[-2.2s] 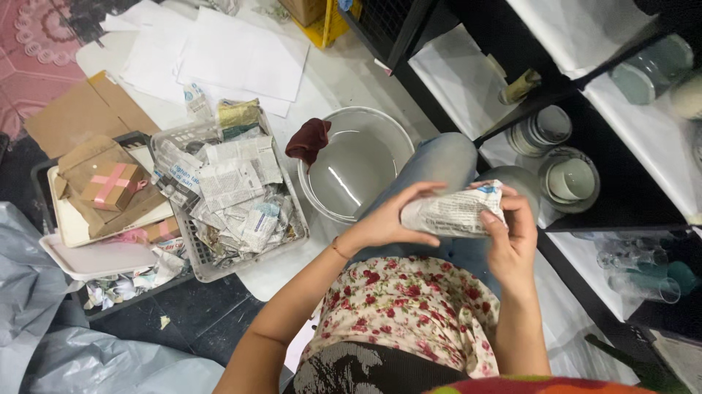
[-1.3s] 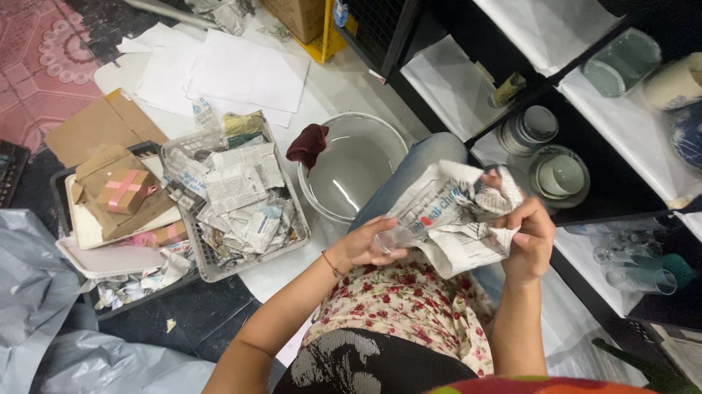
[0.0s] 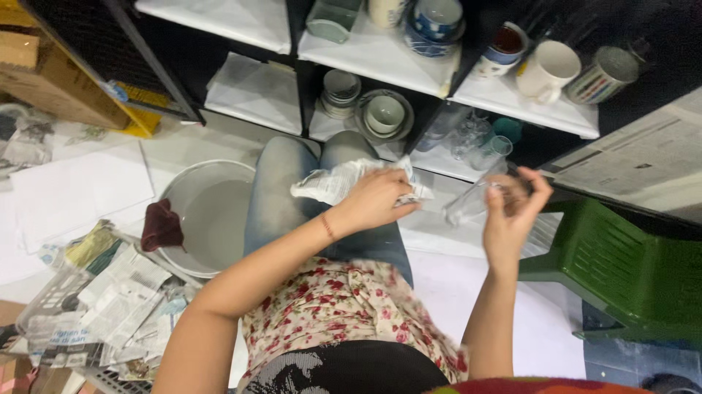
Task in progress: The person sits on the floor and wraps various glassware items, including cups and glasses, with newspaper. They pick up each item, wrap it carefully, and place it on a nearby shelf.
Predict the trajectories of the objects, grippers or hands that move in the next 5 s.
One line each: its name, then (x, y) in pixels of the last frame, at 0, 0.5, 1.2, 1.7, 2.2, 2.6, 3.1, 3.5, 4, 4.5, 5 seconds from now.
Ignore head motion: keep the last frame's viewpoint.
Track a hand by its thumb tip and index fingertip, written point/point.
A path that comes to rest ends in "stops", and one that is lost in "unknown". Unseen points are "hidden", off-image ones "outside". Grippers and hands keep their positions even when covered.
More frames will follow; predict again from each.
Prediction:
clear drinking glass: (474, 201) (506, 155) (464, 143) (460, 139) stops
white newspaper sheet with blue headline: (346, 182) (380, 174) (397, 166) (453, 185) (435, 181) (386, 194) (378, 210) (371, 206) (372, 173) (368, 208) (361, 198)
left hand: (416, 207)/(405, 198) (438, 186)/(451, 180) (438, 180)/(443, 181) (452, 176)/(461, 171) (431, 136)/(430, 123) (362, 174)/(363, 171) (343, 170)/(347, 178) (352, 181)/(365, 161) (375, 207)/(412, 196) (361, 207)/(370, 183) (347, 184)/(309, 162)
right hand: (488, 188)/(521, 173) (504, 158)/(520, 172) (455, 143)/(466, 140) (473, 164)/(492, 153) (452, 193)/(458, 181) (432, 197)/(427, 192) (429, 210)/(423, 213) (434, 200)/(403, 210) (380, 183)/(384, 156) (391, 217)/(389, 219) (383, 185)/(388, 193)

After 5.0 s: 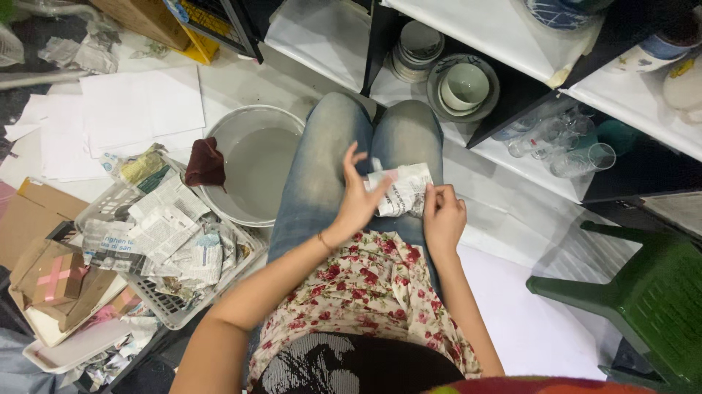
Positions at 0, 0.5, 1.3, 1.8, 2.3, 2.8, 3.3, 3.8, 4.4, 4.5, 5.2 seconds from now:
white newspaper sheet with blue headline: (400, 189) (394, 187) (331, 208) (209, 258) (195, 271) (172, 276) (183, 252) stops
yellow-printed newspaper sheet: hidden hidden (383, 26) (383, 26) (383, 26) (383, 26) (383, 26) (369, 37) (351, 50) (339, 63) (330, 167)
left hand: (390, 178)/(353, 144) (381, 178)/(355, 139) (310, 214)/(327, 182) (197, 254)/(200, 255) (202, 269)/(186, 256) (196, 267)/(186, 264) (266, 151)/(267, 139) (343, 75)/(347, 68) (328, 77)/(314, 52) (328, 82)/(313, 54) (320, 187)/(289, 143)
right hand: (429, 186)/(432, 195) (425, 183)/(432, 193) (339, 191)/(327, 177) (181, 231)/(186, 232) (180, 276)/(166, 257) (182, 260)/(172, 252) (279, 125)/(281, 113) (356, 49)/(366, 36) (336, 75)/(325, 68) (312, 87)/(304, 82) (289, 188)/(297, 166)

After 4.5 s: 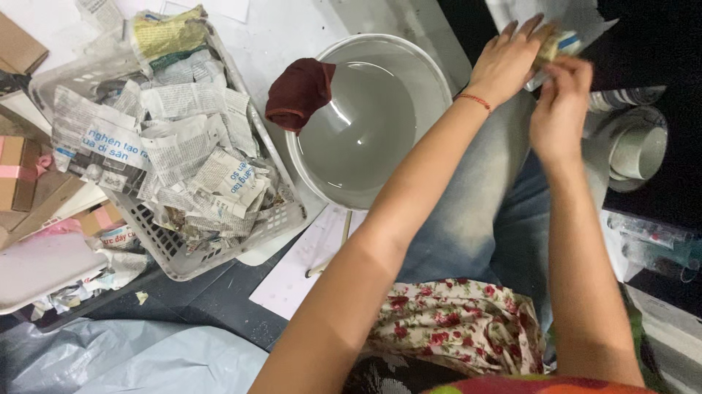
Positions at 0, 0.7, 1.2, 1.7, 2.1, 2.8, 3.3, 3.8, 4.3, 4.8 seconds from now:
yellow-printed newspaper sheet: (555, 45) (586, 244) (608, 330) (617, 342) (608, 340) (595, 321) (612, 319) (609, 319) (572, 317) (600, 284)
small clear glass: hidden hidden hidden hidden hidden hidden hidden (643, 308) (641, 312) (619, 327)
left hand: (531, 63)/(549, 18) (602, 288)/(624, 235) (630, 360)/(696, 360) (620, 354)/(689, 355) (603, 345)/(670, 349) (593, 368)/(646, 331) (611, 350)/(641, 312) (622, 307)/(638, 282) (618, 300)/(630, 271) (579, 327)/(573, 307)
right hand: (555, 86)/(548, 72) (603, 297)/(641, 284) (670, 391)/(689, 380) outside outside (666, 347)/(666, 343) (690, 359)/(696, 355) (694, 376)/(682, 358) (647, 345)/(675, 331) (669, 374)/outside

